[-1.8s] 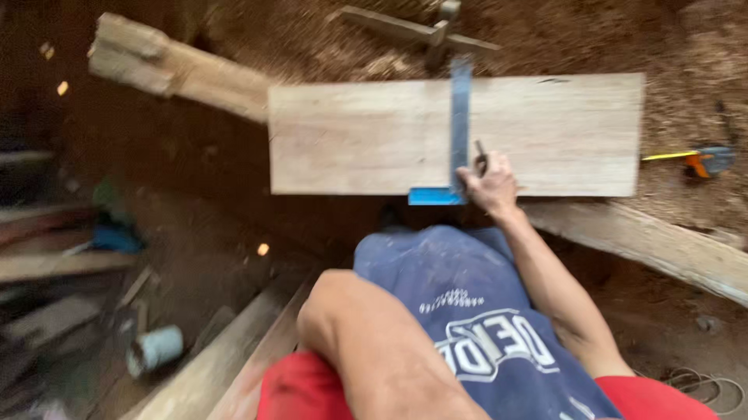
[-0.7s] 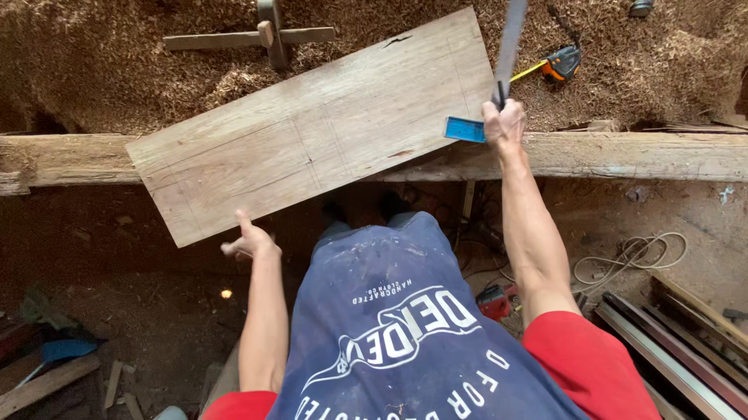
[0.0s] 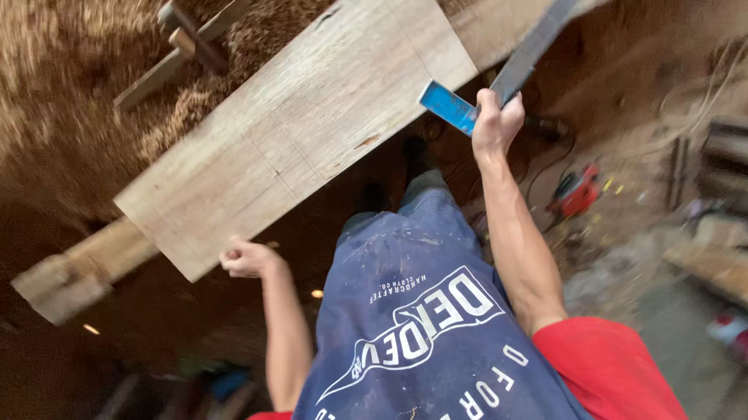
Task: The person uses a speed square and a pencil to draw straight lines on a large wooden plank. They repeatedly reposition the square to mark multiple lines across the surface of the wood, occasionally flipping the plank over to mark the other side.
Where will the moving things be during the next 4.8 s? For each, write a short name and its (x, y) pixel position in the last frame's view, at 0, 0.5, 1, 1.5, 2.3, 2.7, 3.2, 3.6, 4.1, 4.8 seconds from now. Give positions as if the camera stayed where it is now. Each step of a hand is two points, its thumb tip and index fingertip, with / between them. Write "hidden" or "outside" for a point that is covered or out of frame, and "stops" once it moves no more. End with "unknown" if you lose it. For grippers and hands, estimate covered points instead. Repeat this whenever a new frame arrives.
metal try square with blue handle: (517, 68) (449, 166) (388, 139) (340, 143) (328, 144) (332, 143) (332, 143) (335, 144) (335, 100) (359, 70)
dark pencil: (454, 97) (470, 152) (481, 145) (438, 98) (438, 76) (413, 82) (404, 75) (404, 78) (400, 113) (440, 92)
wide pale wooden plank: (302, 131) (246, 133) stops
left hand: (230, 234)/(232, 244) (417, 173)/(428, 166) (343, 171)/(337, 168) (303, 169)/(306, 184) (297, 166)/(301, 183) (295, 166)/(300, 181) (295, 165)/(301, 179) (295, 167)/(300, 182) (376, 156)/(365, 128) (370, 155)/(378, 112)
right hand: (486, 91)/(490, 95) (455, 159)/(453, 171) (455, 139)/(465, 141) (417, 110)/(421, 115) (411, 80)/(414, 76) (385, 95)/(385, 88) (381, 94)/(381, 92) (379, 97)/(380, 94) (391, 140)/(398, 144) (430, 112)/(422, 122)

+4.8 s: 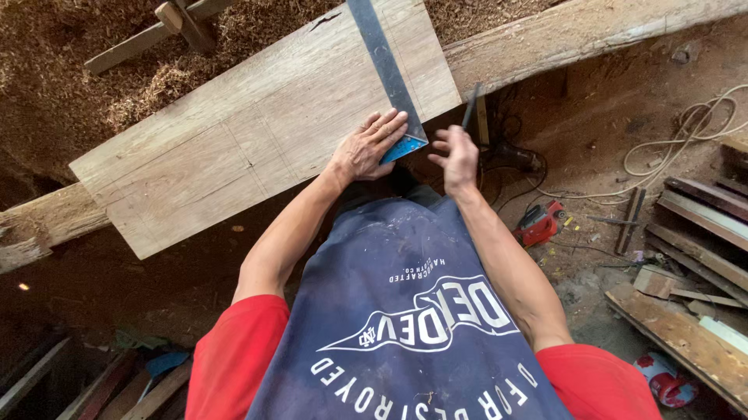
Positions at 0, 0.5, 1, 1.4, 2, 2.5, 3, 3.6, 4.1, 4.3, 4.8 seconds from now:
metal try square with blue handle: (390, 77) (390, 74) (390, 76) (394, 78) (394, 72) (327, 106) (169, 242) (129, 257) stops
dark pencil: (470, 110) (480, 120) (424, 52) (422, 65) (427, 80) (449, 101) (325, 133) (168, 205) stops
left hand: (390, 164)/(405, 123) (392, 160)/(404, 123) (391, 166)/(403, 127) (392, 167)/(405, 126) (392, 165)/(407, 125) (361, 173)/(343, 154) (137, 284)/(159, 280) (99, 277)/(116, 281) stops
right hand: (457, 128)/(446, 137) (451, 115)/(456, 113) (410, 43)/(409, 38) (409, 56)/(405, 56) (412, 75)/(412, 70) (431, 106)/(427, 117) (316, 139)/(326, 153) (169, 220)/(172, 211) (166, 219)/(170, 211) stops

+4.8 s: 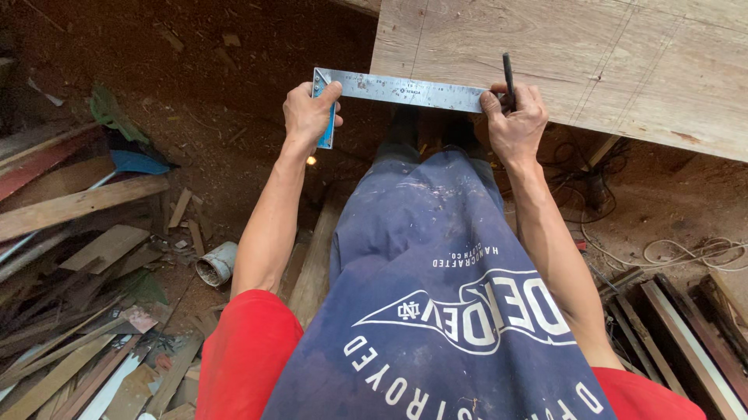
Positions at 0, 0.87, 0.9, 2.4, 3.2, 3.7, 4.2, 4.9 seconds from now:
metal try square with blue handle: (390, 90) (394, 93) (394, 93) (348, 39) (355, 32) (355, 39) (349, 40) (328, 51)
dark pencil: (508, 81) (470, 84) (470, 84) (498, 85) (348, 61) (328, 5) (318, 7) (326, 30)
left hand: (338, 82)/(335, 96) (342, 84)/(337, 97) (343, 84)/(338, 97) (354, 100)/(358, 106) (359, 92)/(360, 101) (363, 90)/(361, 102) (361, 94)/(362, 105) (343, 109)/(346, 113)
right hand: (483, 94)/(494, 87) (431, 84)/(434, 78) (431, 84)/(434, 78) (457, 85)/(464, 73) (334, 73)/(340, 64) (320, 25)/(329, 23) (314, 15)/(313, 22) (320, 57)/(324, 63)

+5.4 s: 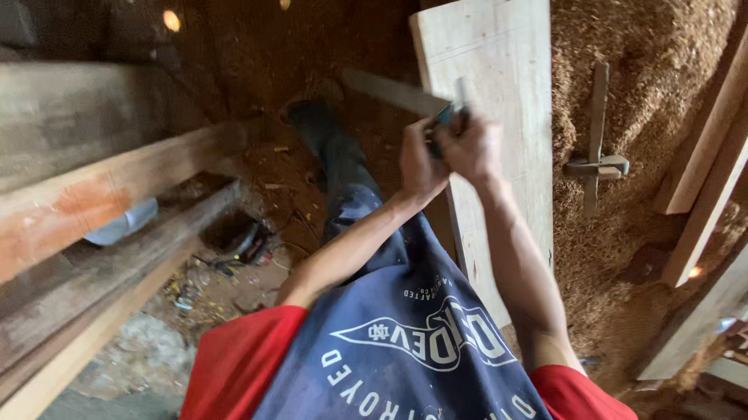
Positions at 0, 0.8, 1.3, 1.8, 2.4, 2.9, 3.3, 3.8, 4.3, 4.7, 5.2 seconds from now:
metal try square with blue handle: (407, 97) (433, 87) (438, 90) (429, 95) (449, 131) (438, 137) (422, 147) (440, 174) (452, 221) (450, 219) (453, 234)
dark pencil: (462, 103) (474, 95) (475, 99) (499, 76) (503, 89) (506, 99) (508, 106) (507, 253) (421, 269) (379, 245) (385, 253)
left hand: (455, 139)/(439, 118) (469, 142)/(439, 102) (470, 147)/(443, 106) (462, 145)/(436, 108) (462, 147)/(437, 111) (449, 153)/(426, 116) (415, 165)/(413, 136) (433, 173)/(435, 169) (449, 215)/(456, 216) (448, 218)/(453, 214) (452, 232)/(457, 231)
right hand: (442, 126)/(456, 93) (461, 110)/(470, 118) (464, 113)/(471, 121) (493, 73)/(478, 87) (423, 82)/(424, 83) (417, 92)/(409, 85) (499, 103)/(494, 120) (513, 246)/(506, 245) (428, 265)/(423, 262) (387, 243)/(382, 236) (393, 249)/(388, 243)

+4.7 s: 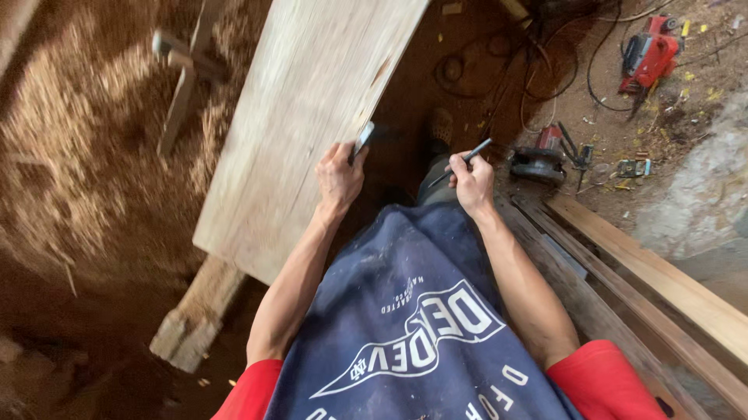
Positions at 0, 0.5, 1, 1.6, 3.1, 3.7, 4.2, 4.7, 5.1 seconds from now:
metal try square with blue handle: (363, 138) (381, 85) (373, 88) (375, 85) (336, 131) (333, 133) (333, 127) (296, 69) (328, 12)
dark pencil: (463, 161) (476, 128) (462, 77) (436, 65) (418, 37) (422, 38) (389, 49) (412, 44) (428, 42)
left hand: (364, 148)/(356, 143) (379, 96)/(373, 88) (373, 96)/(364, 92) (375, 94)/(366, 91) (316, 184)/(322, 183) (316, 184)/(320, 182) (314, 181)/(316, 180) (353, 131)/(332, 122) (389, 106)/(375, 56)
right hand: (454, 155)/(452, 160) (464, 127)/(460, 134) (459, 71)/(453, 74) (441, 57)/(434, 60) (387, 59)/(407, 56) (411, 24)/(412, 45) (372, 49)/(375, 45) (406, 64)/(396, 82) (397, 66)/(416, 69)

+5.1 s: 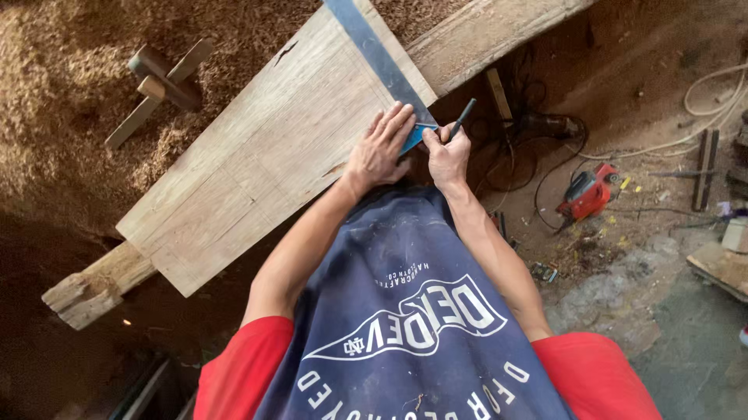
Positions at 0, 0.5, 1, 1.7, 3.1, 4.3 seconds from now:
metal try square with blue handle: (383, 65) (379, 60) (383, 65) (382, 61) (267, 200) (167, 310)
dark pencil: (459, 121) (481, 113) (449, 76) outside (416, 130) (159, 278)
left hand: (408, 161)/(412, 117) (401, 158)/(412, 115) (403, 158)/(412, 116) (400, 161)/(412, 118) (242, 250)/(260, 247) (150, 336)/(163, 337)
right hand: (426, 130)/(442, 139) (469, 121)/(454, 126) (438, 69)/(435, 64) outside (412, 144)/(417, 151) (149, 277)/(164, 279)

